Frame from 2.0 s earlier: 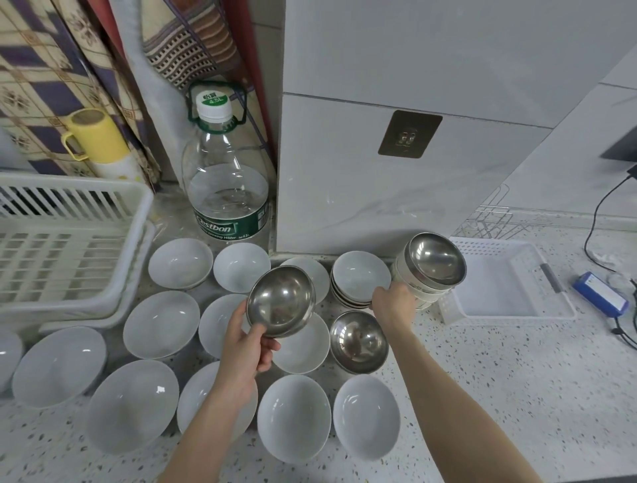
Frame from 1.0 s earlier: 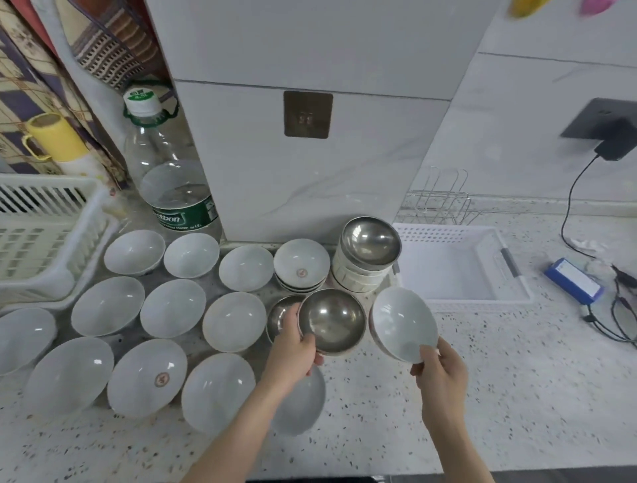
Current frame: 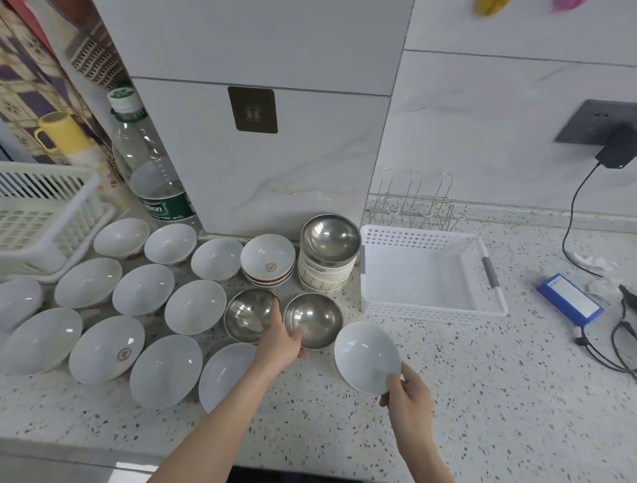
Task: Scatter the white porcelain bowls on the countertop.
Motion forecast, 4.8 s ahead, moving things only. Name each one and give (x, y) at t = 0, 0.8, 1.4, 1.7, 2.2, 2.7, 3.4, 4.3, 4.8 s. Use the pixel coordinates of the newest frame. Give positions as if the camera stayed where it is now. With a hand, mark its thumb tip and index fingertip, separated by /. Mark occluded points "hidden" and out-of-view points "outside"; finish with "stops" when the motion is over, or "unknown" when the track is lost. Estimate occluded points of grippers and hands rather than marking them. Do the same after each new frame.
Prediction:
white porcelain bowl: (367, 358) (306, 390) (298, 389) stops
stainless steel bowl: (330, 239) (330, 239) (330, 239) (330, 239) (330, 239) (330, 239) (330, 239) (280, 237) (241, 269)
cream porcelain bowl: (324, 267) (324, 267) (324, 267) (324, 267) (324, 267) (324, 267) (324, 267) (334, 246) (333, 240)
left hand: (301, 325)/(273, 296) (273, 383)/(268, 386) (273, 381)/(263, 387) (274, 383)/(261, 388) (270, 346)/(259, 366) (271, 306)/(271, 319) (302, 253)/(292, 249) (259, 252)/(261, 236) (222, 286)/(224, 269)
right hand: (392, 378)/(382, 357) (337, 399)/(332, 376) (330, 401)/(333, 381) (328, 399)/(332, 379) (348, 351)/(350, 350) (341, 389)/(337, 378) (356, 329)/(352, 328) (341, 256)/(353, 253) (354, 261)/(358, 244)

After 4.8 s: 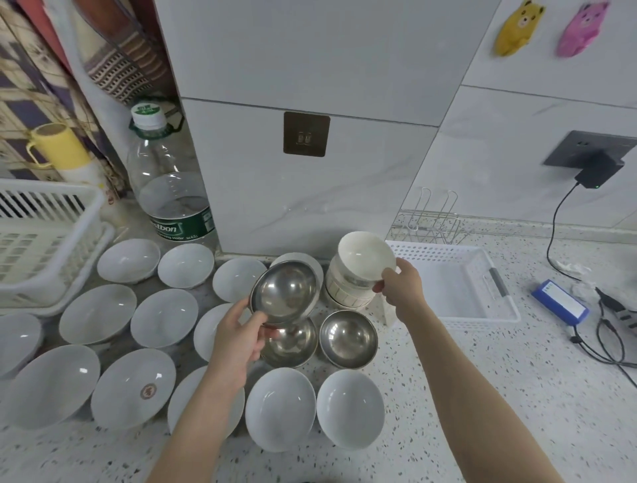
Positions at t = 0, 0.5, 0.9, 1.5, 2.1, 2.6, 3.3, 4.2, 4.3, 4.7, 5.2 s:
stainless steel bowl: (285, 292) (334, 342) (393, 365) (403, 352) stops
cream porcelain bowl: (364, 258) (439, 343) (482, 385) (477, 384) (448, 413) (420, 421) stops
off-white porcelain bowl: (348, 283) (348, 283) (348, 283) (348, 283) (348, 283) (348, 283) (348, 283) (356, 271) (355, 272) (355, 272) (316, 264)
left hand: (267, 311)/(267, 293) (305, 356)/(310, 330) (370, 372)/(366, 342) (399, 358)/(388, 346) (407, 369)/(389, 347) (385, 403)/(379, 397) (382, 376)/(374, 374) (344, 280)/(331, 266) (343, 280)/(335, 268) (340, 275)/(340, 268) (304, 284)/(304, 264)
right hand: (391, 278)/(388, 261) (453, 387)/(448, 360) (500, 429)/(491, 400) (508, 411)/(488, 378) (481, 422)/(455, 387) (453, 432)/(428, 396) (449, 394)/(446, 380) (402, 312)/(399, 295) (405, 315)/(403, 299) (406, 315)/(401, 301) (370, 292)/(373, 290)

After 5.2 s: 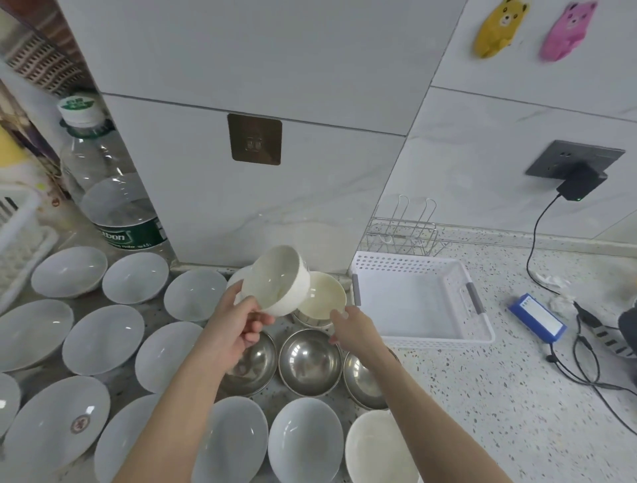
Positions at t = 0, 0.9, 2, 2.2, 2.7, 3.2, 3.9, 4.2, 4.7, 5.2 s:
off-white porcelain bowl: (276, 281) (276, 348) (370, 380) (373, 387) (419, 412) (469, 451) (461, 457) (460, 457) (457, 447) (457, 447)
pale yellow bowl: (322, 298) (388, 310) (437, 377) (435, 375) stops
left hand: (260, 304)/(261, 281) (252, 375)/(260, 339) (348, 411)/(341, 373) (352, 419)/(342, 376) (387, 437)/(384, 390) (434, 461)/(433, 410) (451, 473)/(416, 416) (449, 472)/(413, 410) (408, 448)/(396, 403) (330, 388)/(328, 369)
right hand: (336, 311)/(341, 307) (402, 346)/(396, 334) (458, 398)/(455, 377) (457, 396)/(454, 374) (468, 389)/(463, 382) (486, 448)/(473, 442) (476, 455)/(463, 450) (476, 456)/(460, 440) (479, 438)/(465, 430) (440, 366)/(429, 367)

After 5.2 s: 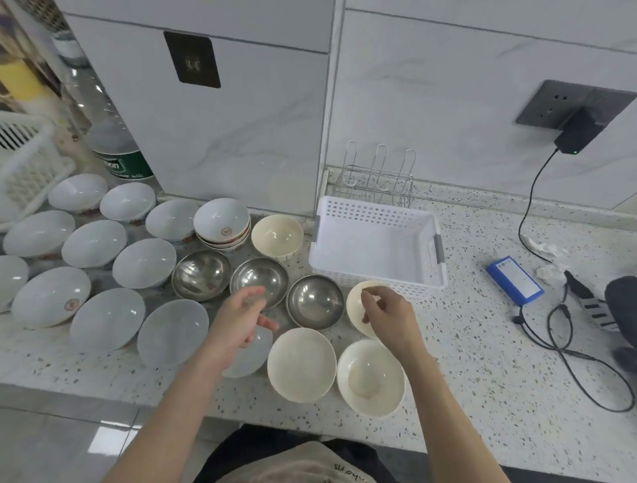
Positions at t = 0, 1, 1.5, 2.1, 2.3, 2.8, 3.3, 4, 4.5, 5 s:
white bowl with red emblem: (221, 220) (219, 219) (175, 201) (158, 217) (155, 222) (150, 231) (241, 257) (401, 340) (425, 362) (441, 370)
small white porcelain bowl: hidden hidden (227, 225) (225, 224) (225, 224) (235, 217) (346, 249) (460, 333) (440, 322) (433, 317)
left hand: (262, 299)/(265, 286) (201, 231)/(206, 214) (161, 226)/(168, 202) (145, 242)/(151, 222) (143, 248)/(149, 225) (137, 258)/(140, 229) (219, 283)/(228, 247) (375, 364)/(377, 318) (397, 379)/(401, 331) (416, 379)/(423, 337)
right hand: (366, 293)/(357, 294) (257, 246)/(257, 243) (245, 230)/(257, 233) (244, 236)/(253, 224) (244, 231)/(249, 221) (251, 240)/(255, 223) (356, 285)/(373, 264) (476, 359)/(483, 336) (457, 350)/(460, 324) (479, 341)/(461, 347)

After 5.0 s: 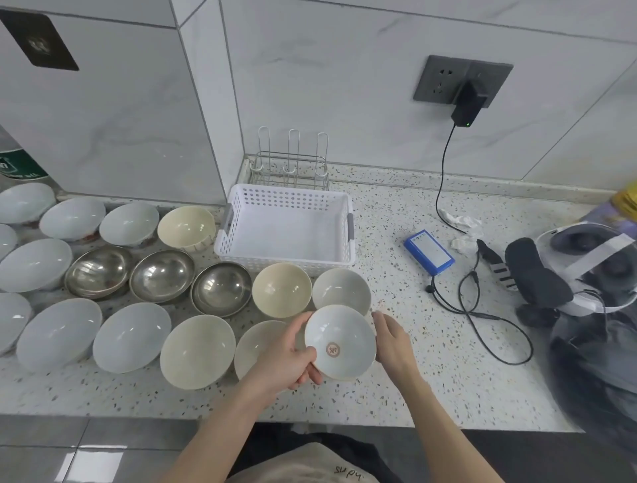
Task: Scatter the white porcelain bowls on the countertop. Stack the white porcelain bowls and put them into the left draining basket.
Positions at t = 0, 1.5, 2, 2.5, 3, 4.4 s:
left hand: (310, 353)/(318, 311) (211, 332)/(219, 330) outside outside outside outside
right hand: (376, 310)/(363, 318) (365, 324)/(385, 312) (12, 314)/(25, 298) outside outside outside

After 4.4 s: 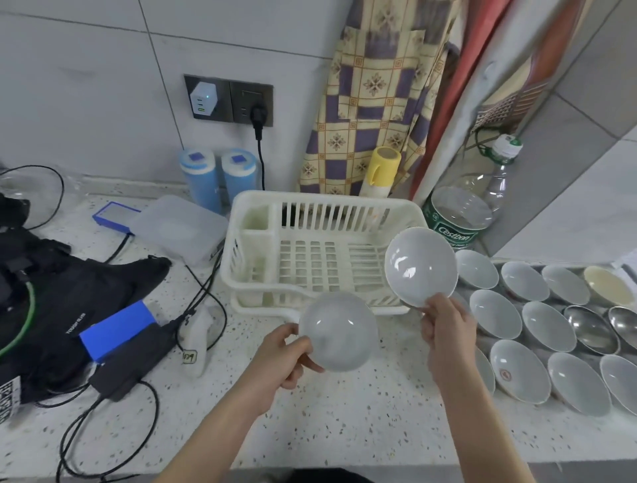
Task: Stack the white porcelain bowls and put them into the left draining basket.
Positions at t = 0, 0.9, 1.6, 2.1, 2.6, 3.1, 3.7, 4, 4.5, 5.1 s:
white porcelain bowl: (337, 331) (266, 215) (303, 221) (305, 231) (302, 236) stops
white porcelain bowl: (421, 267) (305, 243) (306, 256) stops
left hand: (307, 348)/(313, 333) (251, 238)/(255, 231) (285, 237)/(291, 233) (293, 239)/(283, 224) (291, 243)/(279, 228) (291, 244)/(279, 232) (309, 248)/(311, 235) (381, 330)/(390, 323) (435, 379)/(422, 382) (451, 396)/(446, 382)
right hand: (427, 305)/(441, 315) (326, 250)/(323, 250) (337, 218)/(330, 231) (330, 237)/(323, 229) (327, 239)/(316, 230) (322, 238)/(319, 229) (373, 254)/(367, 237) (433, 350)/(424, 335) (514, 404)/(498, 413) (527, 395)/(519, 389)

